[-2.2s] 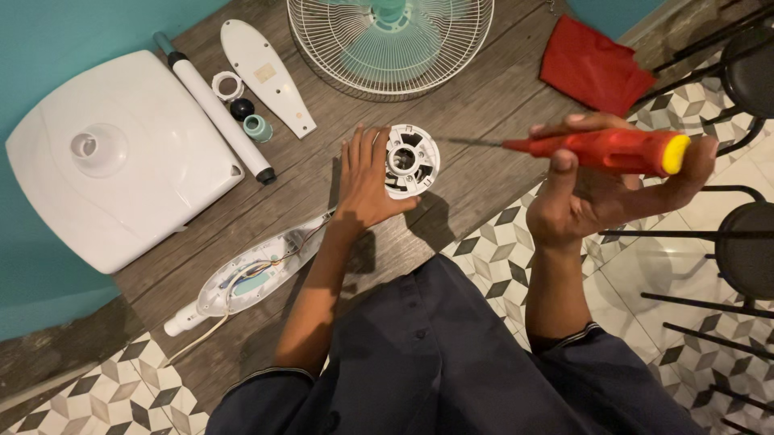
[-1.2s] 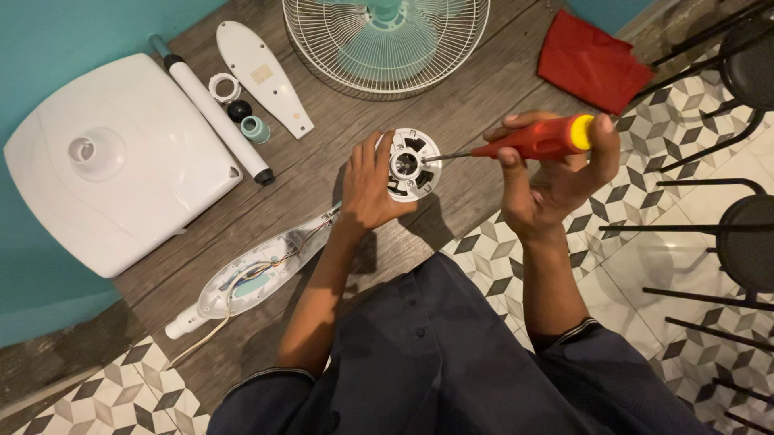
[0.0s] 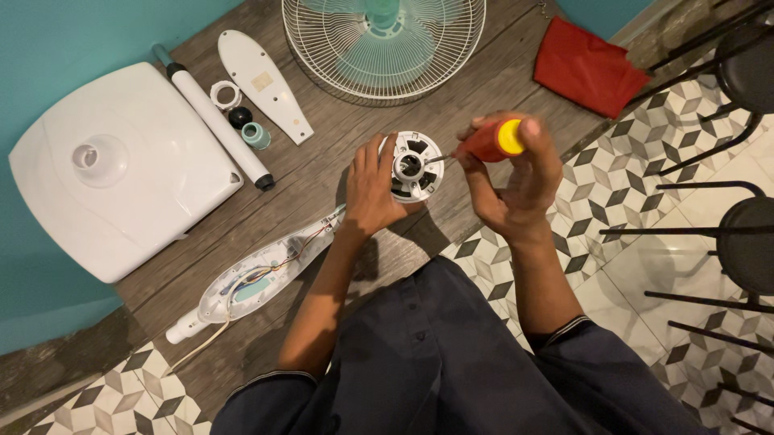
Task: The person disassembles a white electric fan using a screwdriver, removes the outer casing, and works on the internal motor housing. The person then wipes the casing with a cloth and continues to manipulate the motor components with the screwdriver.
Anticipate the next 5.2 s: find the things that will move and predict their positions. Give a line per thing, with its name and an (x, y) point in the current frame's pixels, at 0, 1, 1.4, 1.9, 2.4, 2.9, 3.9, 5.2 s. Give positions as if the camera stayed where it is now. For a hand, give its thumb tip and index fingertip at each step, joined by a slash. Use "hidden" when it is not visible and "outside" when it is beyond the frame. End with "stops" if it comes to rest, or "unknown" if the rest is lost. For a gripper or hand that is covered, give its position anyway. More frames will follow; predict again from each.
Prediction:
red screwdriver with yellow cap: (484, 144) (502, 135) (504, 130) (510, 121) (525, 129) (519, 128) (503, 132) (517, 132)
right hand: (458, 157)/(524, 132) (469, 145)/(561, 110) (478, 142)/(564, 109) (492, 140)/(573, 101) (501, 139)/(598, 113) (486, 136)/(579, 103) (491, 146)/(569, 107) (481, 139)/(578, 99)

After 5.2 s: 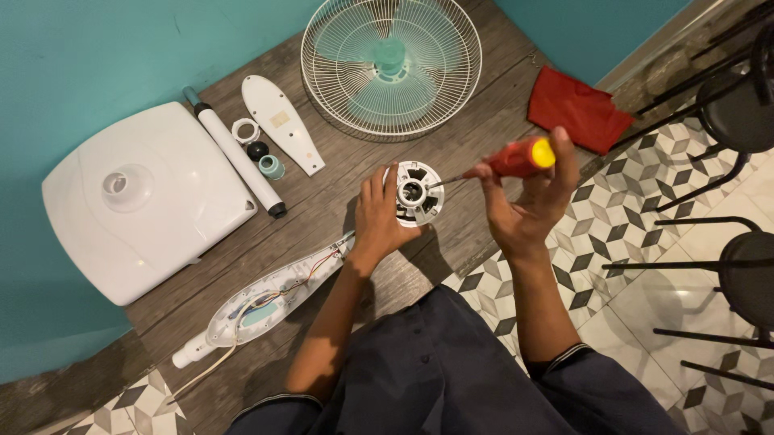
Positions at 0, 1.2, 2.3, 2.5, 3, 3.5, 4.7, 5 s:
red screwdriver with yellow cap: (505, 162) (516, 157) (507, 151) (509, 155) (516, 155) (510, 156) (529, 156) (518, 158)
right hand: (475, 170)/(555, 133) (495, 165)/(574, 137) (492, 165)/(560, 135) (477, 168)/(567, 129) (504, 163)/(577, 134) (497, 173)/(565, 136) (509, 157)/(591, 135) (496, 161)/(577, 130)

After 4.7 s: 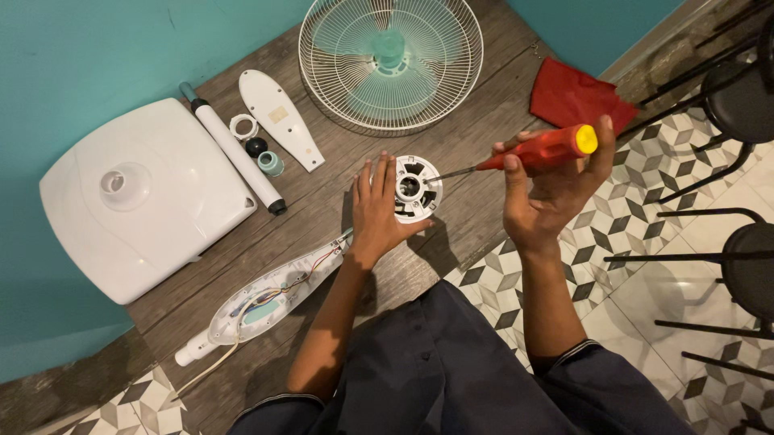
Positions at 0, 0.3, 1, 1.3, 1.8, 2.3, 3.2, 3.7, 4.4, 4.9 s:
red screwdriver with yellow cap: (532, 153) (521, 155) (507, 156) (517, 146) (520, 147) (520, 152) (507, 144) (520, 148) (514, 141) (518, 148)
right hand: (511, 154)/(596, 131) (498, 159)/(582, 127) (476, 172)/(558, 131) (499, 158)/(573, 124) (498, 161)/(580, 134) (495, 157)/(584, 125) (493, 158)/(565, 120) (495, 168)/(576, 127) (492, 153)/(568, 114) (502, 162)/(572, 117)

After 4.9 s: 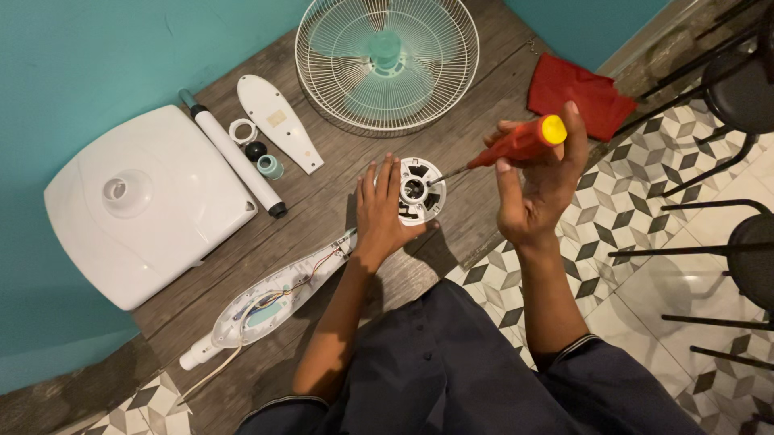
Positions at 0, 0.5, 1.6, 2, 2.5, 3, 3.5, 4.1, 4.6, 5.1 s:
red screwdriver with yellow cap: (513, 145) (543, 139) (508, 154) (476, 148) (479, 148) (480, 150) (468, 147) (465, 146) (474, 146) (475, 146)
right hand: (497, 159)/(566, 112) (521, 139)/(614, 115) (486, 161)/(562, 139) (463, 165)/(523, 116) (456, 164)/(520, 126) (460, 159)/(526, 117) (458, 161)/(507, 117) (450, 160)/(501, 115) (455, 153)/(516, 112) (459, 158)/(520, 116)

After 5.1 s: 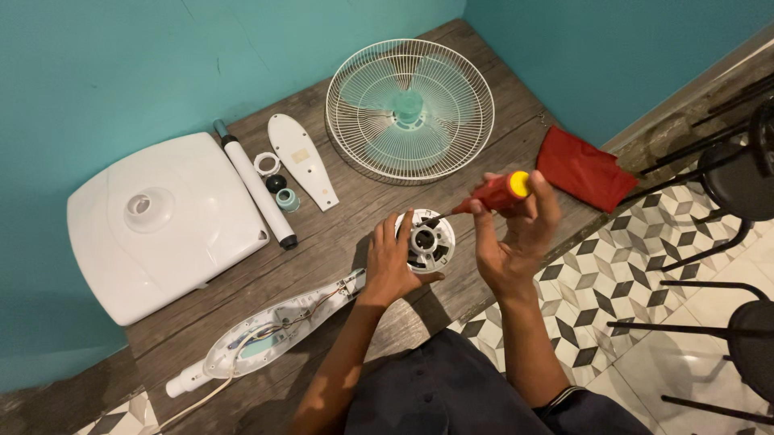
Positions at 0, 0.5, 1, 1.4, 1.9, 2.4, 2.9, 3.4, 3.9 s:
red screwdriver with yellow cap: (489, 196) (490, 191) (493, 209) (489, 203) (489, 210) (487, 206) (488, 212) (492, 207) (493, 199)
right hand: (472, 205)/(532, 173) (481, 202)/(532, 165) (473, 211)/(532, 185) (477, 214)/(530, 184) (469, 216)/(523, 187) (473, 210)/(527, 181) (470, 218)/(527, 192) (477, 212)/(536, 190) (483, 210)/(535, 182)

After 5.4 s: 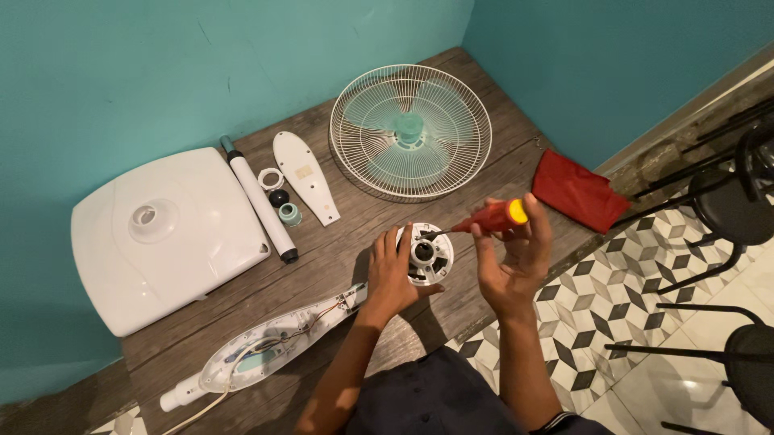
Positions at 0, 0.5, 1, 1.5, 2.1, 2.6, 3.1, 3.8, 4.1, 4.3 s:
red screwdriver with yellow cap: (487, 219) (500, 214) (496, 220) (503, 216) (510, 217) (501, 218) (494, 216) (504, 210) (500, 208) (497, 215)
right hand: (478, 228)/(531, 196) (482, 228)/(541, 202) (478, 224)/(542, 199) (483, 222)/(543, 202) (490, 221)/(554, 201) (474, 224)/(543, 205) (479, 225)/(541, 203) (495, 220)/(548, 198) (486, 219)/(546, 193) (471, 222)/(539, 193)

